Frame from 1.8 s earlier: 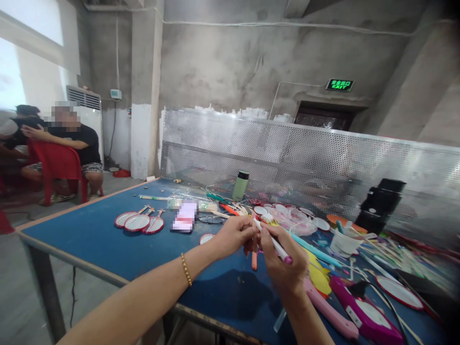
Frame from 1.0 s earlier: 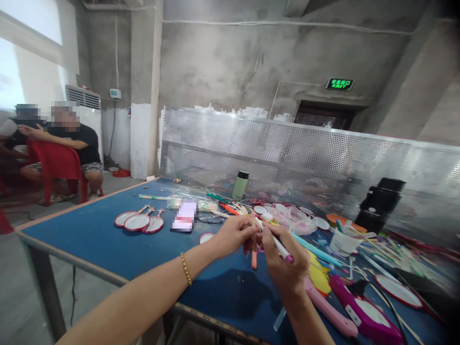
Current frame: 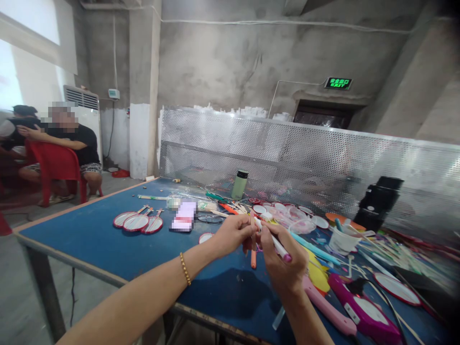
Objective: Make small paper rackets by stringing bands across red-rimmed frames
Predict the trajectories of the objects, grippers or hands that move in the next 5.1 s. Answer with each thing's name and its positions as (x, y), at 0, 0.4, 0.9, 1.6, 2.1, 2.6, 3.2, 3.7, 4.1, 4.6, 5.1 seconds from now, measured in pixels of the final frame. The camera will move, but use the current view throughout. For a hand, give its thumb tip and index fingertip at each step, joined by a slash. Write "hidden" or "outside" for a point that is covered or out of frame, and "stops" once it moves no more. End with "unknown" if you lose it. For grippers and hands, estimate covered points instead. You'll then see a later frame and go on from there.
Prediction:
white marker with magenta end: (275, 242) (272, 243) (273, 243) (275, 242) (275, 242) (273, 242) (263, 235) (256, 235) (277, 236) (271, 240) (271, 239)
small flat wooden stick: (253, 228) (252, 228) (252, 228) (253, 229) (253, 228) (253, 229) (241, 216) (240, 215) (244, 221) (249, 226) (250, 225)
left hand: (265, 226)/(256, 236) (264, 227)/(255, 236) (265, 227)/(256, 236) (264, 227)/(256, 236) (265, 226)/(256, 235) (264, 227)/(256, 235) (248, 211)/(248, 217) (246, 211)/(247, 216) (250, 220)/(249, 223) (256, 226)/(252, 233) (259, 228)/(253, 235)
right hand: (264, 230)/(261, 227) (263, 231)/(259, 228) (264, 230)/(259, 228) (263, 230)/(260, 228) (265, 230)/(262, 227) (263, 231)/(260, 228) (257, 228)/(252, 221) (252, 231)/(246, 222) (267, 226)/(265, 220) (262, 230)/(260, 224) (262, 230)/(260, 224)

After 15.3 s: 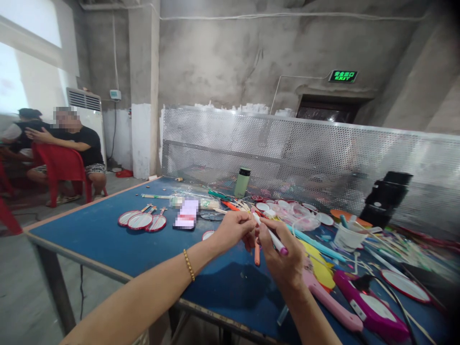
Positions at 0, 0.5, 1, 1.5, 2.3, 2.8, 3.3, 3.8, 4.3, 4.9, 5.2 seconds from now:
white marker with magenta end: (271, 235) (276, 235) (276, 234) (254, 239) (244, 239) stops
small flat wooden stick: (253, 223) (252, 223) (248, 221) (241, 212) (240, 218) (242, 210) (240, 213) stops
left hand: (261, 225)/(255, 232) (261, 223)/(255, 230) (255, 218)/(255, 223) (245, 212)/(249, 215) (241, 218)/(245, 221) (245, 210)/(250, 211) (244, 213)/(247, 216) (245, 217)/(249, 221) stops
right hand: (263, 227)/(260, 222) (267, 227)/(263, 222) (269, 223)/(263, 217) (248, 238)/(246, 227) (260, 220)/(259, 222) (258, 223)/(256, 228) (260, 226)/(257, 230) (265, 224)/(260, 226) (285, 214)/(279, 212) (267, 221)/(262, 222) (254, 232)/(251, 235)

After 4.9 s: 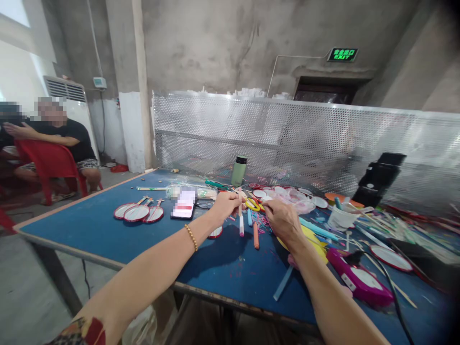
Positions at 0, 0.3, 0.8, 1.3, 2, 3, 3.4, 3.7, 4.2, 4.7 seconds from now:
small flat wooden stick: (240, 201) (241, 201) (241, 203) (239, 200) (247, 205) (250, 206) stops
light blue marker: (249, 217) (249, 217) (249, 213) (273, 200) (278, 201) (273, 206) stops
left hand: (241, 203)/(245, 206) (241, 204)/(246, 206) (242, 204)/(247, 205) (241, 201)/(245, 203) (249, 207)/(251, 211) (254, 205)/(253, 211) stops
right hand: (264, 206)/(260, 207) (251, 218)/(249, 221) (247, 222)/(248, 224) (268, 196)/(267, 199) (268, 197)/(264, 193) (263, 202)/(259, 202) stops

